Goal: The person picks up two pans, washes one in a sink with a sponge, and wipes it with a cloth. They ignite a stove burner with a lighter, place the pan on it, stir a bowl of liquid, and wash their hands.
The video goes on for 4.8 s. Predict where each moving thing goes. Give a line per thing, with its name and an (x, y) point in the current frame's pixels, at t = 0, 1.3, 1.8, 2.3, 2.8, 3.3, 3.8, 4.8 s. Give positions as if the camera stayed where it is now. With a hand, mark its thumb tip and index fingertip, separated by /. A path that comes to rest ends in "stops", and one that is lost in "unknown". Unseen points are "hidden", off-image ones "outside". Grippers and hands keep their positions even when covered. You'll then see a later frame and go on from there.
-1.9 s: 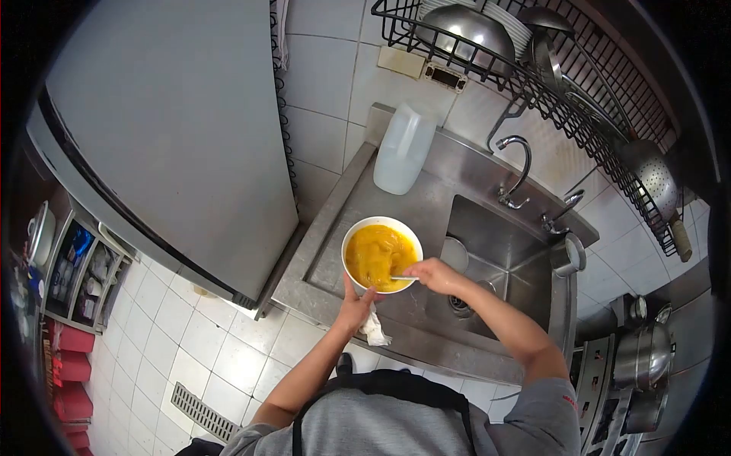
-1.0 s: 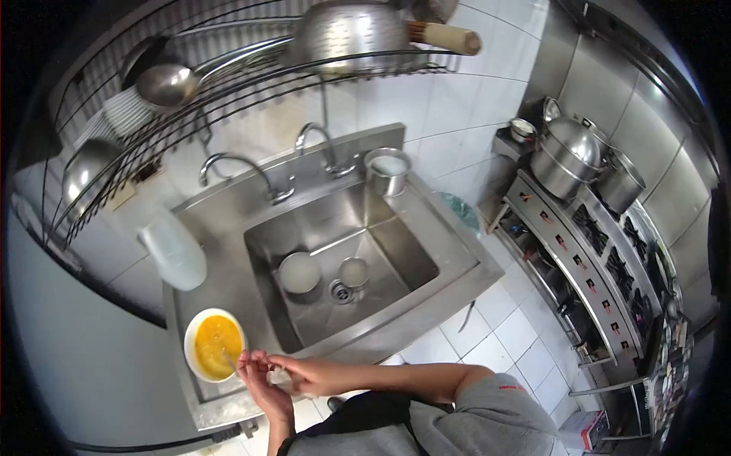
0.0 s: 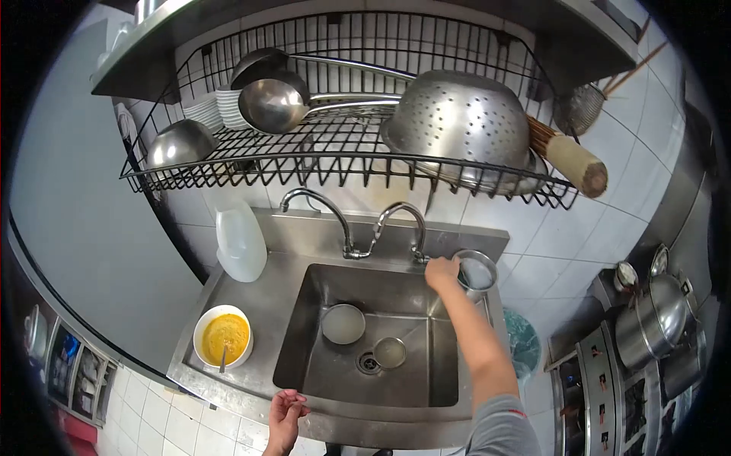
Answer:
left hand: (300, 402)/(297, 392) (374, 271)/(380, 276) (383, 262)/(384, 272) (371, 264)/(373, 266) (370, 263)/(371, 264) (371, 261)/(366, 260) (378, 264)/(379, 264) (368, 254)/(381, 260)
right hand: (431, 270)/(433, 268) (369, 277)/(363, 280) (376, 278)/(377, 280) (372, 266)/(369, 267) (373, 264)/(369, 267) (373, 261)/(370, 260) (368, 261)/(365, 260) (363, 253)/(364, 254)

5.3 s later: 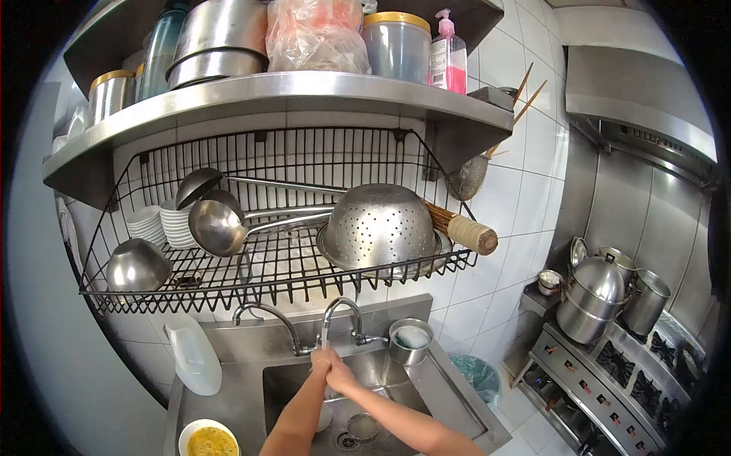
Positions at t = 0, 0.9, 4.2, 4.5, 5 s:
white bowl of beaten egg: (209, 442) (209, 442) outside outside hidden
left hand: (331, 343)/(330, 355) (329, 356)/(328, 359) outside outside unknown
right hand: (327, 366)/(331, 347) (391, 416)/(386, 408) unknown

